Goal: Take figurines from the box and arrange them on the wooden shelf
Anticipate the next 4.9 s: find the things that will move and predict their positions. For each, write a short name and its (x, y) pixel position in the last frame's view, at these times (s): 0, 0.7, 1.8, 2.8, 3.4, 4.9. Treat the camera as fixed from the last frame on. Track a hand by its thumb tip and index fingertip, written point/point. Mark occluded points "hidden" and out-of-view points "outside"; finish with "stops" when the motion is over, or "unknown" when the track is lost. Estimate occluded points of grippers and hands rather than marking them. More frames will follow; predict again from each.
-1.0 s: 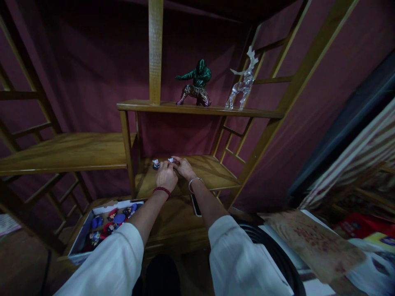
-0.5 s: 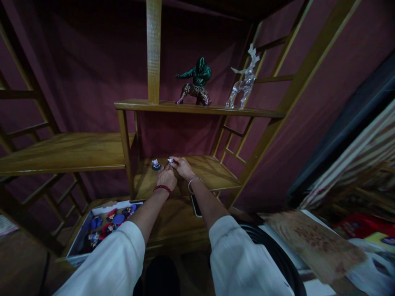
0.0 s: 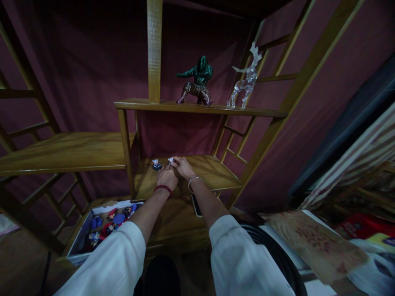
left hand: (172, 175)/(174, 167) (164, 179)/(164, 175) (161, 177)/(162, 175) (162, 178)/(162, 175) (162, 178)/(162, 175) (162, 192)/(167, 188)
right hand: (172, 163)/(169, 160) (166, 162)/(161, 157) (156, 162)/(153, 159) (169, 161)/(178, 153) (169, 165)/(175, 156) (175, 178)/(177, 169)

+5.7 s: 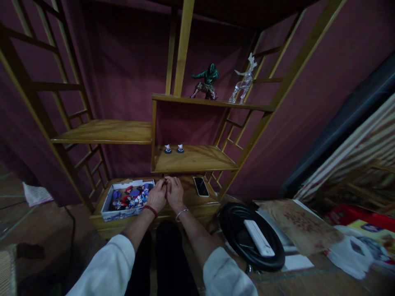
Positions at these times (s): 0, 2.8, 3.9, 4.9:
left hand: (164, 191)/(169, 186) (145, 198)/(150, 194) (144, 199)/(148, 192) (145, 199)/(146, 192)
right hand: (170, 182)/(165, 179) (148, 212)/(147, 209) (146, 202)/(147, 195) (147, 198)/(146, 194)

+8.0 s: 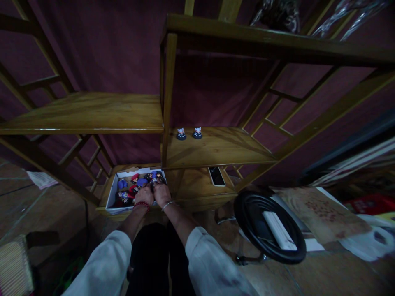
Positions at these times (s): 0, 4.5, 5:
left hand: (150, 189)/(152, 188) (154, 190)/(153, 191) (143, 193)/(146, 190)

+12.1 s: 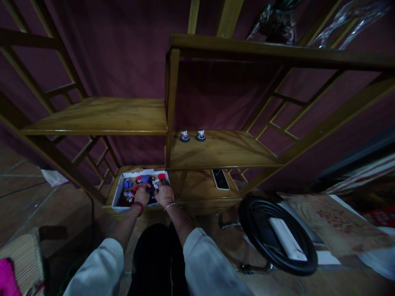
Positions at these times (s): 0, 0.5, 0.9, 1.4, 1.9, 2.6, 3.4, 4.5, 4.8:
small white figurine with a dark base: (156, 187) (156, 188) (156, 187) (156, 188) (157, 187) (159, 188) (167, 191) (181, 196) (183, 197)
left hand: (146, 192)/(151, 187) (149, 191)/(150, 182) (150, 192)/(151, 182) (153, 192)/(154, 182) (153, 191)/(153, 180) (154, 196)/(153, 183) (161, 206)/(159, 187) (179, 211)/(177, 191) (181, 210)/(179, 192)
right hand: (157, 190)/(156, 185) (157, 188)/(157, 183) (156, 187)/(156, 182) (156, 187)/(156, 182) (158, 186)/(156, 182) (158, 188)/(157, 184) (167, 191)/(167, 186) (181, 197)/(180, 188) (184, 198)/(182, 188)

